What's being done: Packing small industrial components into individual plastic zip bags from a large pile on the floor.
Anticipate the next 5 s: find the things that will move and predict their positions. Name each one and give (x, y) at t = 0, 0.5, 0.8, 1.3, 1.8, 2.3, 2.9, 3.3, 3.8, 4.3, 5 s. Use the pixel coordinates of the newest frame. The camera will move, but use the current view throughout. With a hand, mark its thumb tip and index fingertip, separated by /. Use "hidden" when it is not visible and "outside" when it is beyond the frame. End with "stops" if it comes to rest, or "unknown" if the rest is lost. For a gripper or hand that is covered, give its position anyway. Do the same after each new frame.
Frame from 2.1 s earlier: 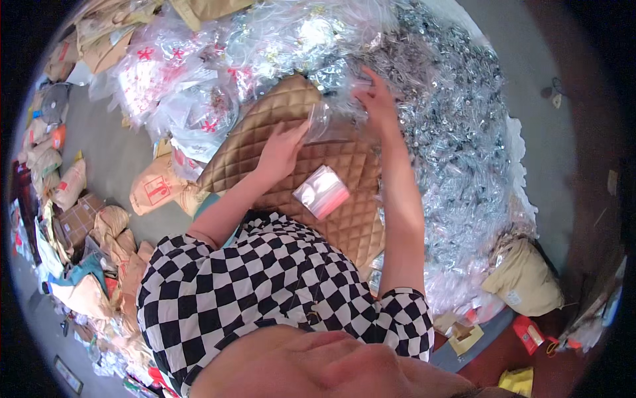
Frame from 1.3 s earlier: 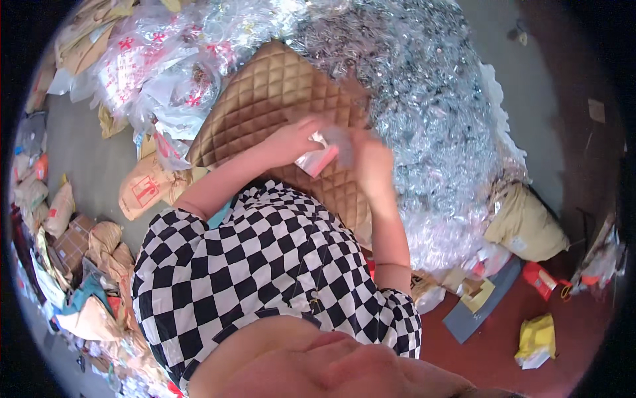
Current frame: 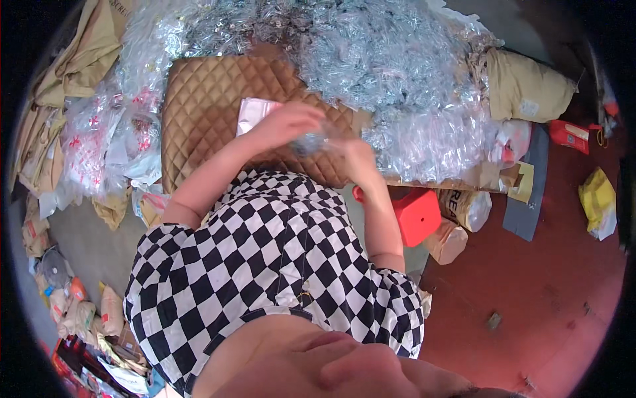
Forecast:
clear zip bag: hidden hidden hidden (247, 134) (224, 111) (176, 113) (271, 119) (296, 125) (295, 145) (282, 151) (310, 157)
bunch of small wrapped metal parts: hidden (353, 95) (361, 81) (277, 46) (226, 52) (211, 66) (286, 121) (302, 124) (317, 140) (302, 147) (310, 157)
left hand: (309, 142)/(318, 138) (253, 142)/(256, 136) (249, 134)/(246, 132) (232, 134)/(236, 128) (226, 109)/(221, 111) (173, 114)/(169, 105) (261, 128)/(268, 121) (290, 142)/(297, 138) (285, 163)/(287, 160) (274, 160)/(275, 157) (301, 157)/(306, 153)
right hand: (334, 153)/(329, 145) (353, 100)/(356, 86) (359, 74)/(359, 73) (271, 50)/(287, 40) (225, 49)/(222, 40) (208, 54)/(209, 52) (285, 124)/(280, 111) (311, 123)/(307, 109) (324, 125)/(326, 119) (304, 154)/(310, 142) (319, 160)/(315, 154)

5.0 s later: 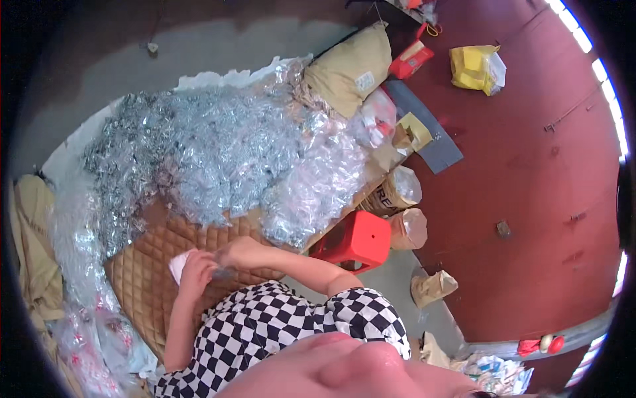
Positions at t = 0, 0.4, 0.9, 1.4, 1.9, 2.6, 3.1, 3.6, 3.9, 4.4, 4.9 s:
clear zip bag: (221, 267) (276, 212) hidden hidden hidden hidden hidden hidden hidden hidden hidden
clear zip bag: hidden hidden hidden (188, 290) (176, 290) (144, 283) (170, 297) (187, 289) (202, 281) (218, 276) (245, 283)
bunch of small wrapped metal parts: hidden hidden hidden (158, 190) (151, 172) (105, 196) (167, 201) (224, 190) (225, 166) (220, 266) (245, 283)
left hand: (213, 271)/(214, 266) (209, 287)/(198, 269) (198, 289)/(195, 292) (181, 301)/(182, 297) (173, 290)/(170, 291) (156, 305)/(143, 294) (168, 303)/(166, 295) (181, 295)/(179, 290) (197, 290)/(197, 287) (223, 296)/(225, 289) (252, 298)/(255, 291)
right hand: (229, 264)/(224, 261) (278, 221)/(276, 218) (265, 206)/(265, 199) (159, 196)/(152, 183) (151, 169)/(148, 164) (109, 194)/(109, 188) (166, 200)/(169, 190) (230, 192)/(213, 182) (227, 173)/(227, 169) (225, 271)/(212, 259) (248, 278)/(236, 270)

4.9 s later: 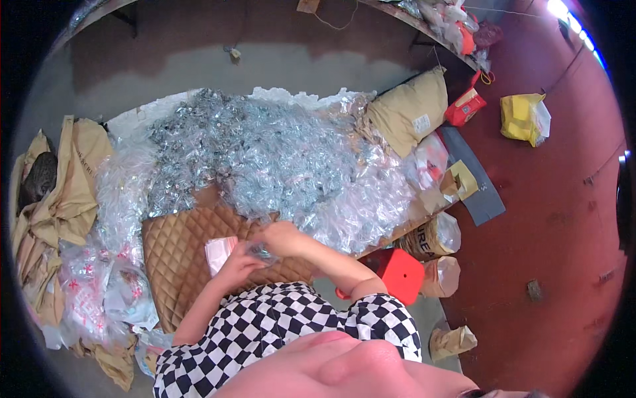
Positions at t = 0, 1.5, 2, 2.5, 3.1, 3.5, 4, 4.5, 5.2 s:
clear zip bag: hidden hidden (226, 260) (217, 269) (187, 259) (188, 243) (214, 234) (253, 248) (261, 242)
bunch of small wrapped metal parts: hidden (281, 218) (267, 200) (208, 205) (205, 188) (151, 175) (222, 220) (260, 245) (264, 239)
left hand: (262, 268)/(266, 263) (234, 277)/(232, 275) (219, 263)/(219, 263) (215, 258)/(212, 261) (182, 253)/(179, 249) (184, 261)/(179, 247) (218, 251)/(218, 245) (247, 269)/(249, 263) (256, 267)/(261, 260)
right hand: (265, 248)/(257, 239) (294, 220)/(289, 212) (263, 197)/(262, 191) (205, 209)/(210, 197) (200, 189)/(200, 173) (160, 196)/(148, 182) (233, 231)/(225, 216) (269, 250)/(256, 233) (279, 245)/(267, 226)

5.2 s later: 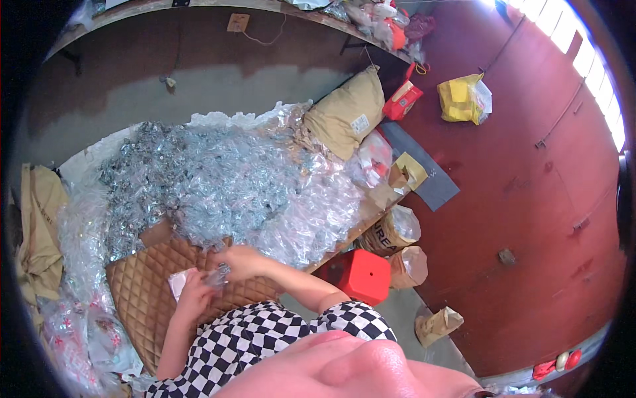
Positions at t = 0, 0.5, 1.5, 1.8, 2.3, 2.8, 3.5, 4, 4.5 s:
clear zip bag: hidden hidden hidden hidden (192, 294) (202, 305) (152, 260) (177, 252) (222, 287)
bunch of small wrapped metal parts: hidden hidden hidden (230, 245) (192, 238) (158, 226) (129, 199) (191, 244) (222, 287)
left hand: (214, 296)/(217, 291) (224, 300)/(225, 295) (203, 301)/(197, 289) (204, 305)/(199, 305) (188, 298)/(187, 295) (194, 298)/(188, 299) (161, 293)/(155, 281) (188, 279)/(188, 274) (229, 301)/(230, 297)
right hand: (229, 279)/(219, 265) (226, 291)/(214, 273) (280, 251)/(281, 248) (228, 251)/(231, 242) (193, 246)/(187, 228) (159, 221)/(160, 217) (126, 209)/(126, 191) (186, 242)/(183, 237) (234, 290)/(217, 280)

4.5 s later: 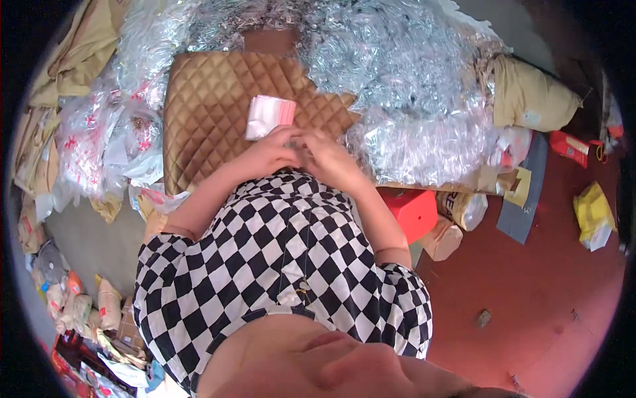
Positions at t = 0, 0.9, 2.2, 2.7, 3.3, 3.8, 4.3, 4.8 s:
clear zip bag: hidden hidden (254, 138) (222, 124) (257, 126) (302, 106) (327, 164) (341, 158)
bunch of small wrapped metal parts: hidden (356, 77) (304, 10) (240, 43) (240, 63) (324, 112) (327, 164) (341, 158)
left hand: (293, 166)/(297, 163) (268, 145)/(264, 143) (251, 130)/(248, 127) (218, 116)/(215, 108) (239, 138)/(239, 123) (291, 128)/(296, 122) (317, 179)/(325, 176) (332, 168)/(341, 162)
right hand: (310, 160)/(299, 138) (361, 89)/(354, 75) (303, 19)/(303, 1) (229, 50)/(229, 34) (245, 64)/(241, 58) (324, 110)/(324, 103) (338, 164)/(335, 152) (336, 174)/(352, 147)

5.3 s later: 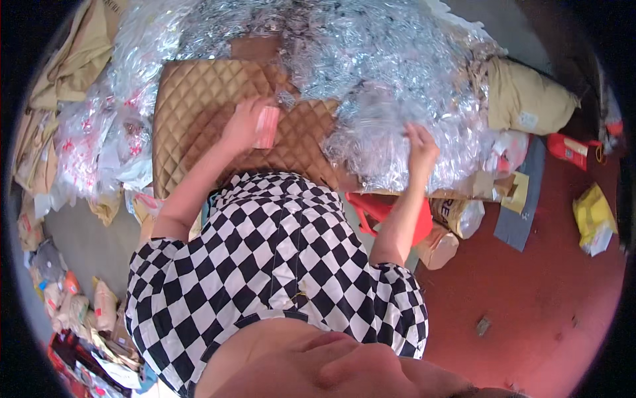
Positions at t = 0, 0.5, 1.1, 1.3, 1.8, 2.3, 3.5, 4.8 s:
clear zip bag: hidden hidden (246, 132) (242, 137) (220, 112) (192, 110) (295, 135) (374, 119)
bunch of small wrapped metal parts: hidden (285, 96) (291, 29) (297, 32) (190, 43) (261, 65) (306, 130) (374, 119)
left hand: (270, 122)/(273, 102) (257, 152)/(251, 148) (237, 129)/(241, 123) (228, 135)/(231, 128) (217, 117)/(212, 123) (188, 107)/(185, 96) (275, 154)/(290, 151) (272, 122)/(274, 100)
right hand: (409, 130)/(407, 127) (291, 111)/(290, 97) (286, 37)/(293, 21) (292, 31)/(300, 23) (179, 57)/(189, 40) (263, 69)/(265, 66) (310, 137)/(311, 126) (404, 121)/(402, 116)

